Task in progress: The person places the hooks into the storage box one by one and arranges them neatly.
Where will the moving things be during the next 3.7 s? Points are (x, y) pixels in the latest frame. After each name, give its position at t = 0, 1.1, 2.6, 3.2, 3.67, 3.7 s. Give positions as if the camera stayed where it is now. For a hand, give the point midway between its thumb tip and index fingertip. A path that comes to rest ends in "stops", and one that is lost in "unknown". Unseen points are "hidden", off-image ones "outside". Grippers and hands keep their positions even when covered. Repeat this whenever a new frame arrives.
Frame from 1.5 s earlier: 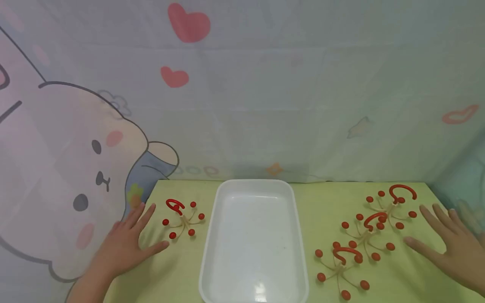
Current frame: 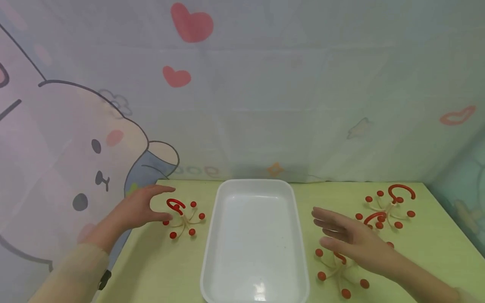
red and beige multi-prong hook: (184, 219) (183, 218) (181, 219) (188, 203) (211, 197) (212, 197)
left hand: (177, 200) (177, 201) (175, 200) (181, 182) (204, 175) (206, 175)
right hand: (311, 220) (302, 251) (302, 266) stops

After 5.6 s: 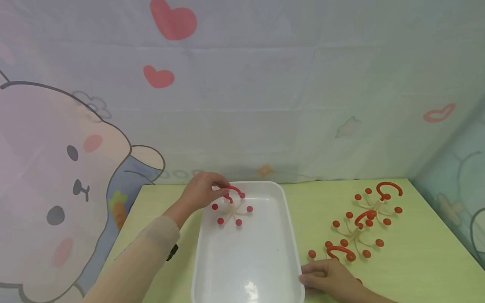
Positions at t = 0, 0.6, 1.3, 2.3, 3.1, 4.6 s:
left hand: (228, 188) (226, 186) (203, 196) (193, 228) (199, 252) (199, 264)
right hand: (295, 268) (295, 269) (295, 268) (302, 262) (306, 239) (325, 240)

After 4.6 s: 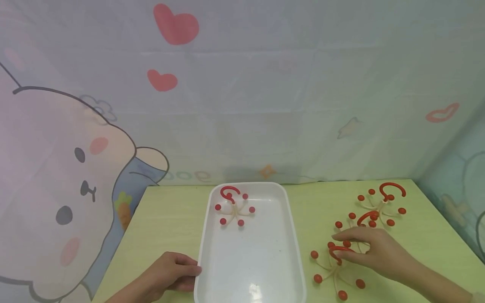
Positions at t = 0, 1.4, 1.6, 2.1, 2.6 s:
red and beige multi-prong hook: (336, 267) (329, 247) (321, 238) (293, 219) (272, 207)
right hand: (327, 240) (329, 224) (321, 214) (292, 194) (269, 185)

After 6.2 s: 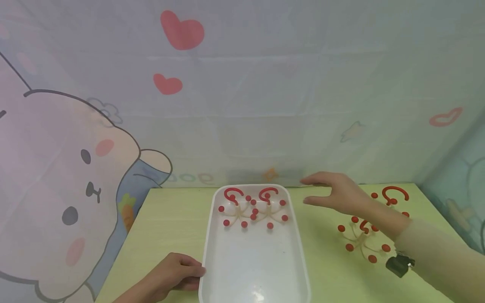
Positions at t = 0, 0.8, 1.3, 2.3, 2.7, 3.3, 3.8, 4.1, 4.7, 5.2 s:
red and beige multi-prong hook: (363, 237) (363, 237) (363, 237) (363, 235) (364, 237) (361, 237) (350, 226) (334, 219) (295, 219) (265, 232)
right hand: (298, 189) (338, 195) (353, 205) (364, 217) (365, 218) (362, 215) (351, 203) (338, 195) (296, 195) (264, 207)

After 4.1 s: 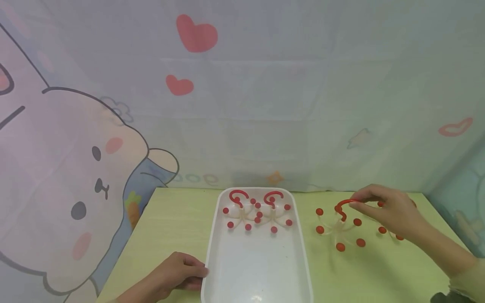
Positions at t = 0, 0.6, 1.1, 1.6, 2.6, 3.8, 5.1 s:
red and beige multi-prong hook: (339, 225) (300, 223) (270, 234) (251, 244) (242, 249) stops
right hand: (343, 201) (301, 199) (269, 210) (248, 220) (236, 225) (232, 226) (251, 223)

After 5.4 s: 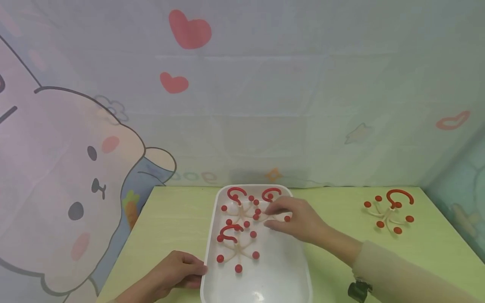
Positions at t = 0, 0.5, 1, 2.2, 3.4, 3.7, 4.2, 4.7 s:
right hand: (263, 215) (283, 211) (314, 203) (376, 191) (385, 191) stops

